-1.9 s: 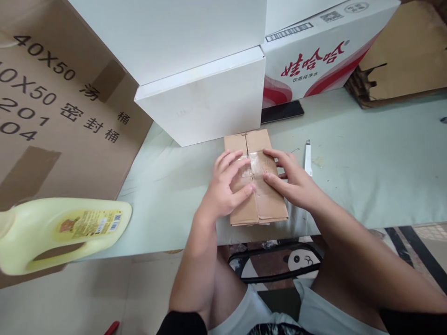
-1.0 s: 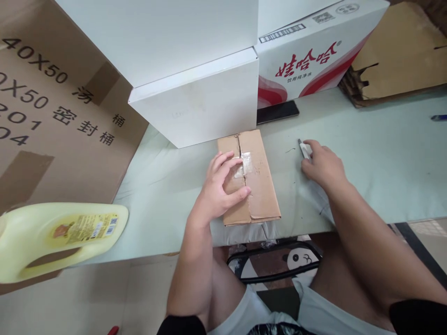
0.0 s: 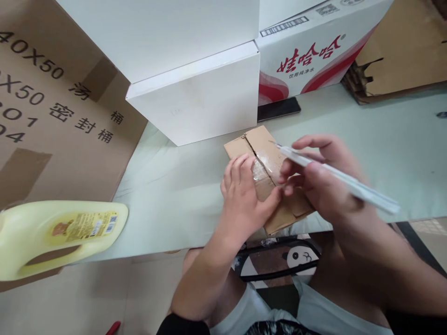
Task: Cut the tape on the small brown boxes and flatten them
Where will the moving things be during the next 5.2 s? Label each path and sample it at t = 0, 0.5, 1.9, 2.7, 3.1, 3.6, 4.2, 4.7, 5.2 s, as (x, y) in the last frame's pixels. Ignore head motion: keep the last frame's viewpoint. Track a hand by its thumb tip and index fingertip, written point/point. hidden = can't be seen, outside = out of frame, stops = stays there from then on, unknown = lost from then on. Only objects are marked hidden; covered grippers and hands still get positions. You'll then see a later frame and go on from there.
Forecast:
small brown cardboard box: (268, 181) (264, 181) (263, 181) (266, 181) (263, 181) (262, 181) (224, 159) (241, 149) (239, 148)
white utility knife: (335, 177) (298, 179) (297, 189) (358, 206) (321, 200) (318, 154) (288, 158) (291, 147) (291, 147)
left hand: (276, 186)/(257, 159) (271, 188)/(254, 160) (272, 187)/(252, 162) (268, 189)/(256, 165) (265, 190)/(261, 160) (257, 191)/(256, 178) (182, 174)/(176, 167) (213, 168)/(205, 161) (201, 158)/(206, 163)
right hand: (295, 160)/(291, 155) (273, 173)/(272, 169) (277, 182)/(281, 183) (306, 184)/(310, 190) (288, 183)/(290, 184) (296, 145)/(299, 142) (293, 156)/(284, 147) (273, 174)/(267, 150) (268, 167)/(274, 153)

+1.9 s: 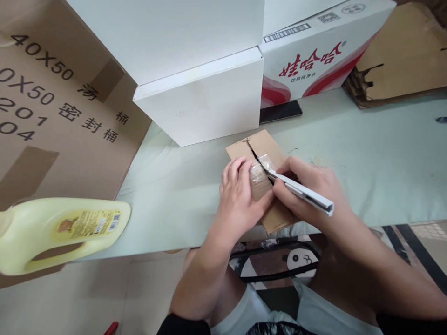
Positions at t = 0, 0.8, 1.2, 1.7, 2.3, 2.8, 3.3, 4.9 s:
small brown cardboard box: (265, 181) (268, 181) (265, 181) (264, 182) (226, 160) (244, 150) (242, 150) (238, 182)
white utility knife: (299, 190) (357, 206) (322, 200) (319, 157) (290, 160) (293, 149) stops
left hand: (274, 188)/(255, 163) (269, 190)/(259, 166) (267, 190)/(264, 161) (259, 191)/(258, 179) (186, 174)/(180, 167) (216, 168)/(208, 161) (204, 159)/(209, 163) unknown
right hand: (279, 183)/(283, 184) (307, 184)/(311, 190) (290, 183)/(292, 184) (298, 147)/(301, 144) (294, 158)/(285, 149) (275, 175)/(269, 151) (270, 168)/(276, 154) (273, 175)/(276, 166)

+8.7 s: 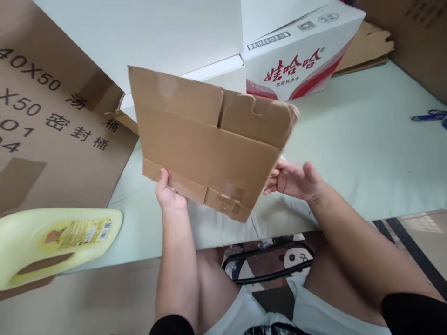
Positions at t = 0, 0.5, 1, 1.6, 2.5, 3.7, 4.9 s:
small brown cardboard box: (208, 141) (334, 115) outside (338, 76) (338, 76) (338, 76) hidden
small brown cardboard box: (124, 119) (124, 119) (124, 119) (124, 119) (101, 164) (214, 189) (222, 188)
left hand: (166, 165)/(171, 163) (188, 164)/(193, 167) (193, 163)/(191, 175) (144, 173)/(153, 193) (22, 237)/(58, 245) (213, 174)/(184, 145) (203, 167)/(191, 151)
right hand: (299, 166)/(259, 166) (342, 187)/(331, 168) (422, 71)/(435, 66) (218, 175)/(221, 178) (109, 163)/(114, 170) (233, 242)/(222, 239) (240, 204)/(228, 191)

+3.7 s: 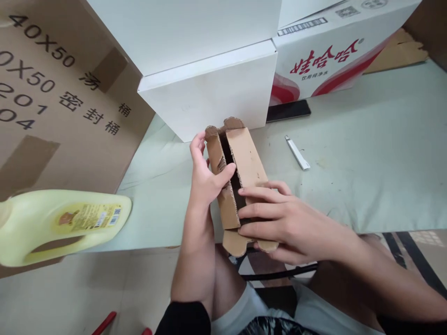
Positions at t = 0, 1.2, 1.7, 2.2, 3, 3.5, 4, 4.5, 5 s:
small brown cardboard box: (239, 184) (244, 183) (250, 180) (240, 161) (269, 177) stops
white utility knife: (298, 154) (298, 154) (298, 154) (298, 154) (298, 154) (298, 154) (298, 154) (296, 149) (306, 140)
left hand: (235, 168)/(204, 134) (223, 160)/(209, 142) (218, 155)/(220, 148) (185, 152)/(213, 154) (234, 168)/(229, 177) (257, 177)/(256, 161) (255, 175)/(253, 159) (249, 173)/(259, 164) (251, 173)/(264, 164)
right hand: (255, 241)/(243, 237) (262, 201)/(252, 187) (285, 206)/(263, 176) (271, 182)/(274, 146) (280, 169)/(275, 143) (273, 171)/(270, 146) (275, 170)/(269, 146) (293, 158)/(292, 146) (306, 148)/(305, 129)

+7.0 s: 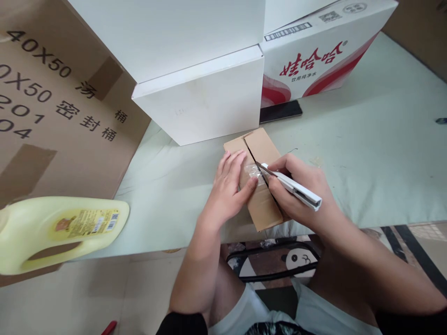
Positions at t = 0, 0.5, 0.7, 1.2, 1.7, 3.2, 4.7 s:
small brown cardboard box: (261, 179) (261, 179) (261, 178) (261, 178) (262, 179) (235, 173) (248, 154)
white utility knife: (291, 185) (293, 188) (300, 193) (315, 199) (333, 196) (282, 161) hidden
left hand: (258, 177)/(249, 153) (258, 178)/(249, 154) (258, 178)/(248, 154) (258, 178)/(247, 154) (257, 177)/(248, 157) (208, 176)/(197, 156) (213, 159)/(206, 157)
right hand: (269, 177)/(272, 178) (271, 182)/(274, 182) (276, 186)/(279, 188) (285, 193)/(294, 204) (295, 193)/(308, 207) (287, 163)/(275, 154) (293, 153)/(289, 146)

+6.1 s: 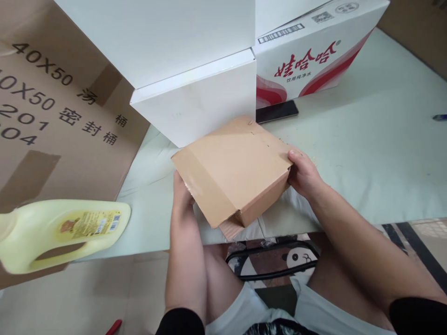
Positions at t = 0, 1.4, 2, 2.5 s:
small brown cardboard box: (234, 175) (246, 149) (246, 164) (233, 165)
right hand: (286, 149)/(278, 149) (283, 150)/(279, 143) (269, 165)/(272, 153) (266, 169)/(264, 155)

